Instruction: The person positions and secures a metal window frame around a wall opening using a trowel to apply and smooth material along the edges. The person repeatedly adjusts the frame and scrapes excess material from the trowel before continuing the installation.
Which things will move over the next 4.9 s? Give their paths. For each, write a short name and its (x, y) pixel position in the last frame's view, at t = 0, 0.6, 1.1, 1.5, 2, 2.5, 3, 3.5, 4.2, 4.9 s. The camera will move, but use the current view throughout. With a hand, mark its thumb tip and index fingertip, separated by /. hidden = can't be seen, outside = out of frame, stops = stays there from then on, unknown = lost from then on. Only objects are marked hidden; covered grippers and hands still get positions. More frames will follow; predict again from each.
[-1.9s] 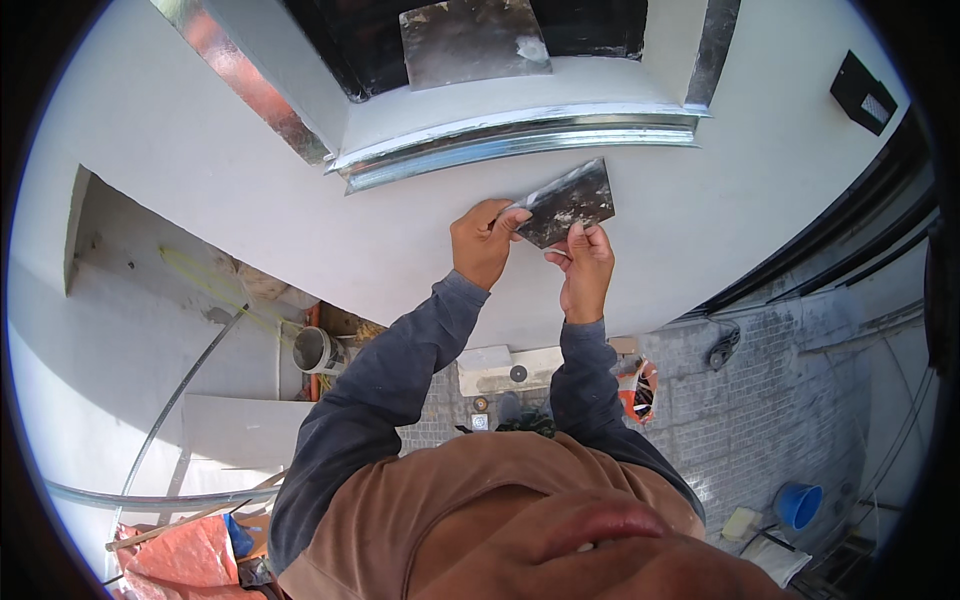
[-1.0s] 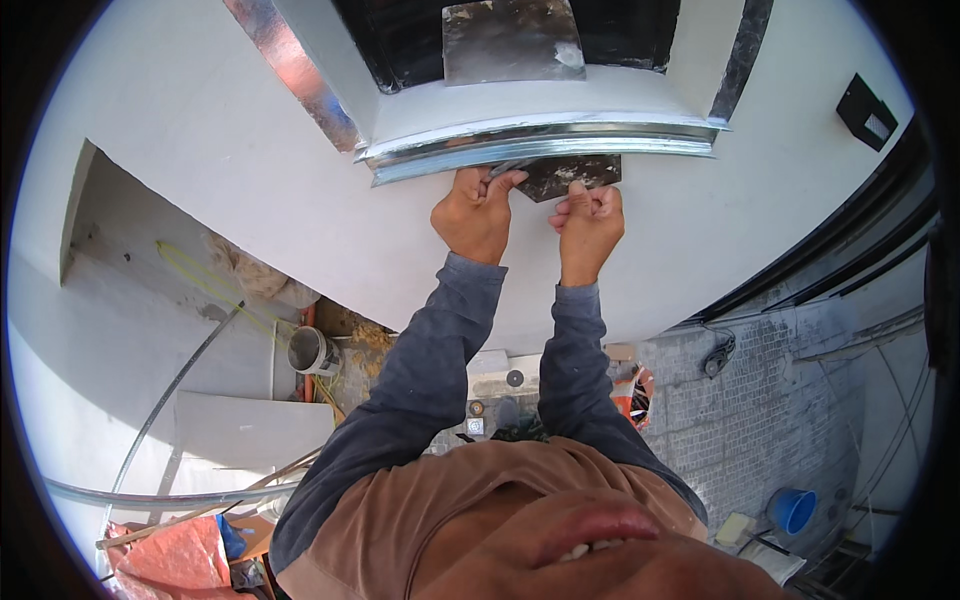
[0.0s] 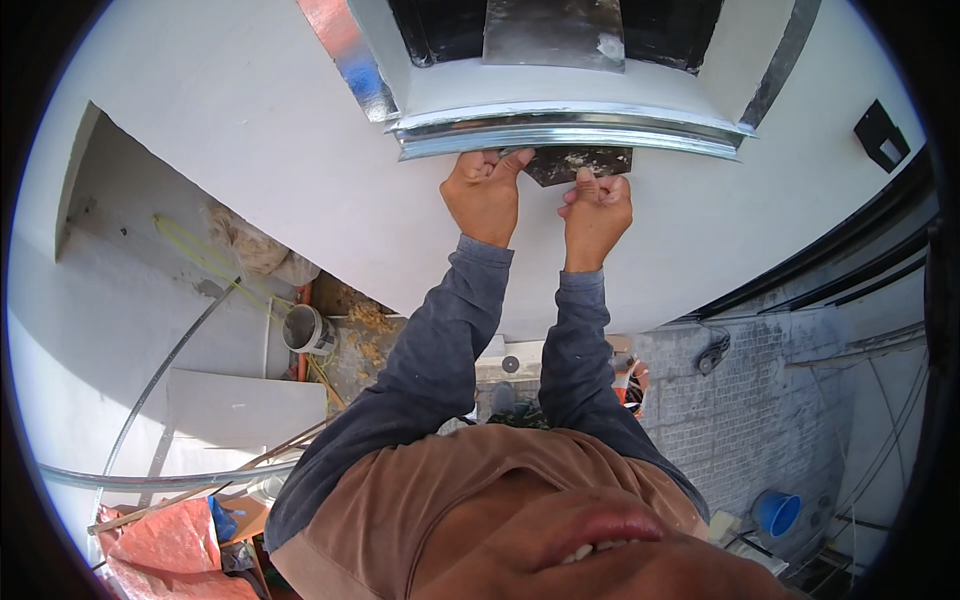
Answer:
dark metal scraper plate: (576, 162) (562, 163) (526, 164) (492, 169) (470, 172) (461, 171) (431, 174) (412, 171) (550, 210) (669, 174)
left hand: (524, 151)/(510, 147) (507, 153)/(496, 146) (465, 158)/(452, 161) (435, 161)/(423, 185) (414, 169)/(403, 193) (405, 173)/(396, 194) (382, 181)/(373, 200) (366, 191)/(365, 210) (494, 222)/(489, 224) (633, 168)/(613, 191)
right hand: (582, 168)/(586, 186) (570, 167)/(574, 185) (532, 171)/(538, 188) (507, 174)/(517, 193) (486, 178)/(496, 196) (476, 180)/(486, 197) (449, 184)/(463, 200) (433, 187)/(450, 201) (559, 225)/(563, 238) (681, 182)/(677, 195)

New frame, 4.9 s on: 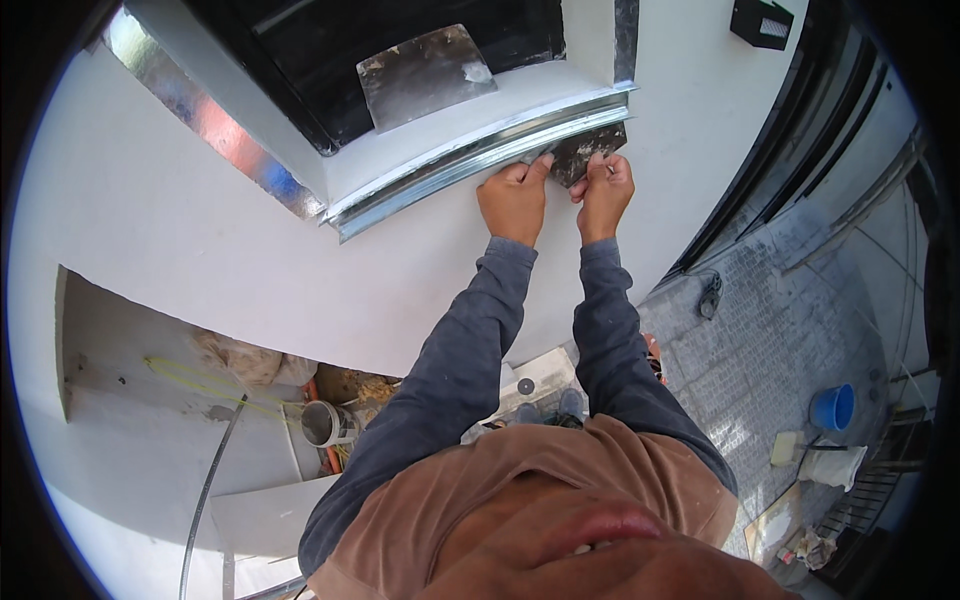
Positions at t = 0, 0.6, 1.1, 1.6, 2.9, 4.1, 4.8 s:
dark metal scraper plate: (581, 151) (555, 154) (519, 167) (478, 187) (400, 226) (378, 235) (431, 229)
left hand: (545, 161)/(536, 189) (515, 160)/(505, 190) (478, 176)/(473, 211) (430, 200)/(429, 234) (353, 240)/(359, 269) (335, 258)/(346, 284) (387, 251)/(394, 275)
right hand: (595, 153)/(596, 166) (566, 156)/(572, 171) (534, 169)/(542, 183) (493, 188)/(502, 201) (415, 224)/(430, 236) (394, 238)/(409, 249) (445, 234)/(457, 247)

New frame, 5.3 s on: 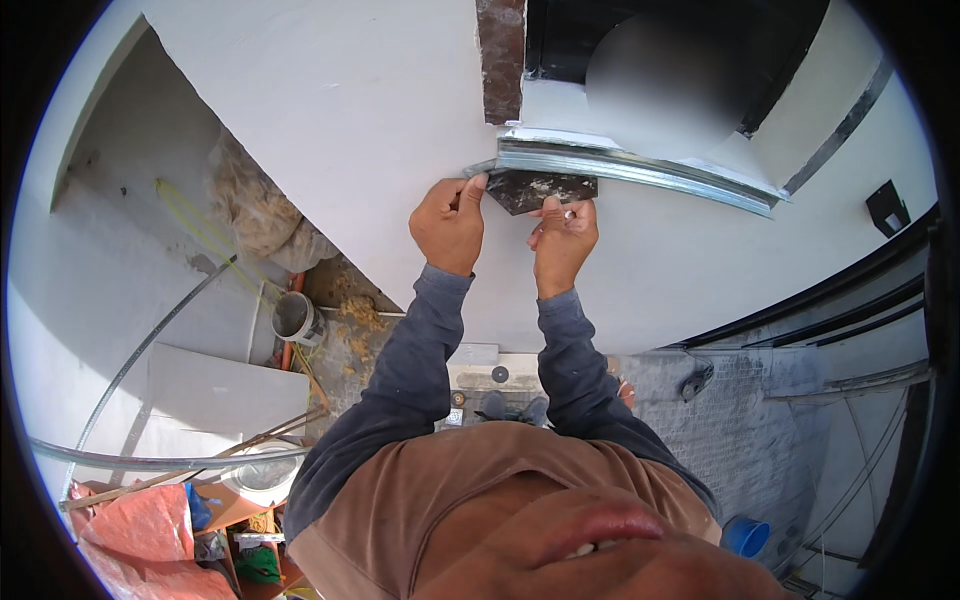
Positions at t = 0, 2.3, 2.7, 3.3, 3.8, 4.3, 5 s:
dark metal scraper plate: (537, 189) (447, 175) (404, 219) (599, 383) (720, 342) (649, 428) (682, 335)
shiny metal channel strip: (642, 168) (641, 171) (625, 182) (571, 326) (672, 228) (580, 238) (516, 310)
left hand: (483, 178)/(474, 188) (553, 188)/(579, 173) (549, 191)/(561, 175) (483, 352)/(484, 347) (579, 337)/(582, 328) (540, 333)/(547, 302) (441, 355)/(433, 339)
right hand: (549, 196)/(556, 211) (505, 205)/(513, 187) (432, 249)/(438, 227) (605, 393)/(625, 380) (727, 381)/(721, 375) (655, 444)/(646, 446) (700, 351)/(694, 351)

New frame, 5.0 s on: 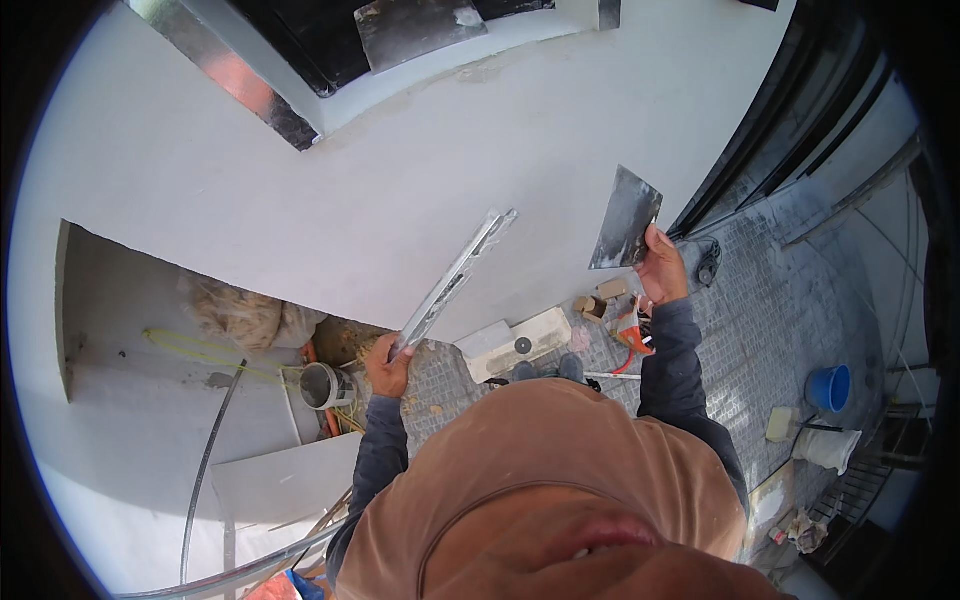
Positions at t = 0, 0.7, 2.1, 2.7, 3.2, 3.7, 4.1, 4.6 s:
dark metal scraper plate: (626, 220) (585, 220) (669, 405) (653, 486) (640, 506) (725, 518) (789, 537) (843, 507)
shiny metal channel strip: (458, 277) (460, 298) (508, 366) (624, 314) (726, 417) (780, 446) (835, 474) (851, 473)
left hand: (412, 347)/(403, 337) (452, 368)/(453, 353) (499, 369)/(508, 379) (613, 303)/(621, 324) (727, 408)/(723, 420) (782, 440)/(777, 450) (837, 469)/(832, 476) (853, 469)/(850, 474)
right hand: (652, 226)/(646, 230) (610, 226)/(609, 203) (676, 408)/(698, 405) (651, 490)/(646, 499) (643, 506)/(639, 504) (724, 518)/(724, 519) (785, 538)/(789, 538) (835, 516)/(844, 508)

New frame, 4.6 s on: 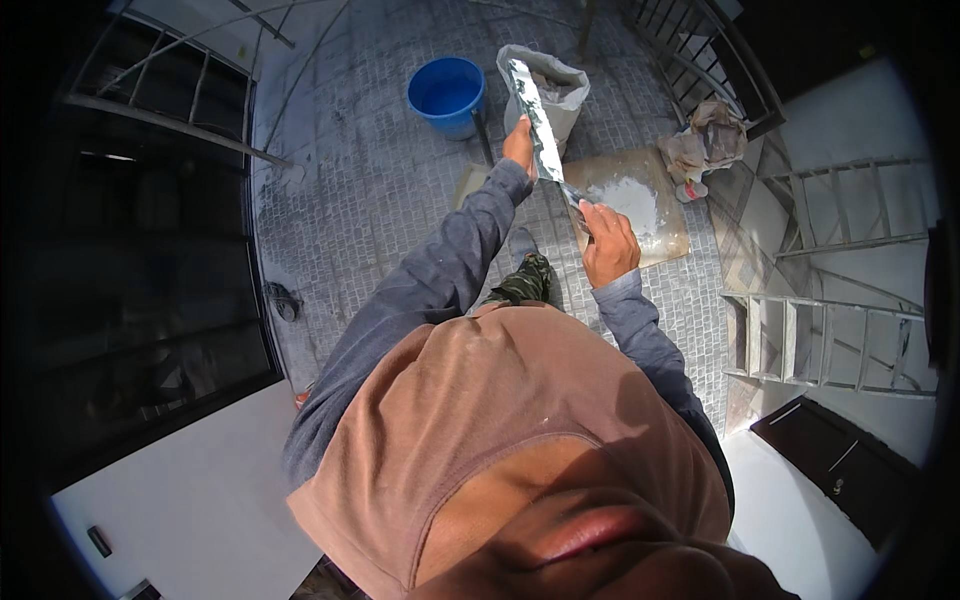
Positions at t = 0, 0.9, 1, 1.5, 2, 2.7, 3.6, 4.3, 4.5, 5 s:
dark metal scraper plate: (578, 206) (553, 82) (552, 84) (535, 91) (531, 82) (526, 87) (536, 71) (535, 65) (531, 71) (539, 66)
shiny metal channel strip: (535, 120) (539, 89) (542, 88) (527, 98) (532, 94) (527, 97) (527, 75) (527, 94) (526, 93) (520, 101)
left hand: (523, 117)/(539, 121) (528, 82)/(539, 93) (533, 86)/(545, 92) (517, 99)/(535, 107) (522, 87)/(534, 96) (511, 87)/(529, 96) (516, 74)/(526, 79) (517, 99)/(529, 104) (515, 97)/(527, 104) (506, 102)/(515, 105)
right hand: (596, 236)/(583, 203) (570, 94)/(554, 83) (569, 95)/(553, 84) (546, 97)/(534, 94) (546, 89)/(531, 84) (545, 94)/(530, 86) (551, 77)/(536, 69) (560, 74)/(538, 61) (556, 81)/(536, 69) (557, 77)/(542, 68)

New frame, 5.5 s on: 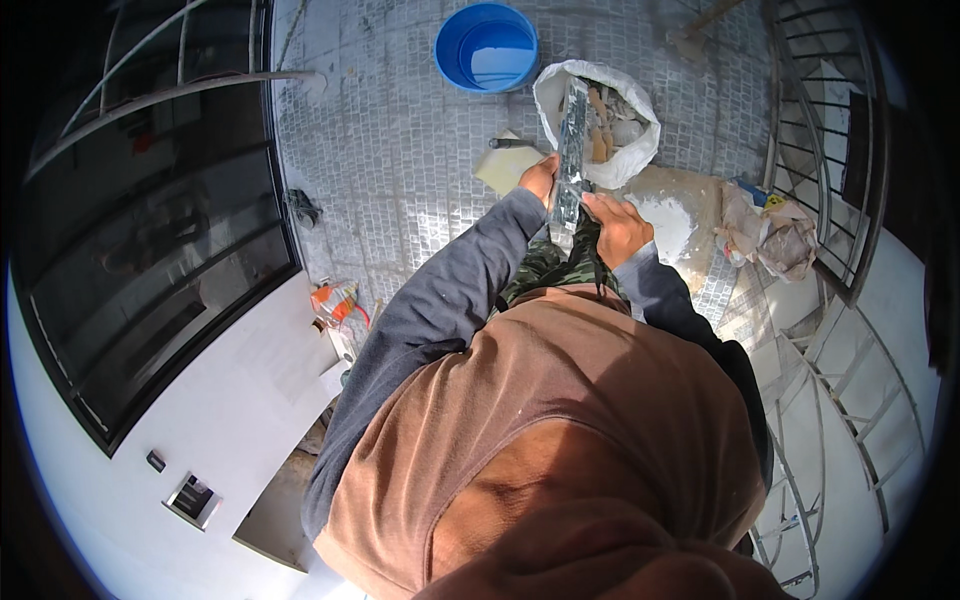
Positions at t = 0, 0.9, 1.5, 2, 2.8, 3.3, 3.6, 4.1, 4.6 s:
dark metal scraper plate: (579, 192) (595, 133) (577, 153) (586, 125) (578, 148) (592, 115) (598, 126) (532, 177) (423, 383)
shiny metal channel strip: (570, 154) (563, 183) (558, 173) (558, 179) (543, 176) (547, 183) (537, 179) (394, 291) (412, 301)
left hand: (549, 153)/(565, 155) (548, 191)/(553, 189) (538, 179)/(549, 189) (540, 180)/(551, 186) (526, 168)/(544, 175) (526, 180)/(543, 182) (517, 174)/(536, 176) (384, 300)/(405, 301) (409, 312)/(431, 298)
right hand: (608, 227)/(586, 201) (604, 152)/(595, 131) (595, 168)/(586, 142) (595, 147)/(588, 126) (595, 165)/(581, 141) (609, 141)/(595, 118) (612, 146)/(605, 128) (530, 190)/(528, 165) (450, 382)/(417, 386)

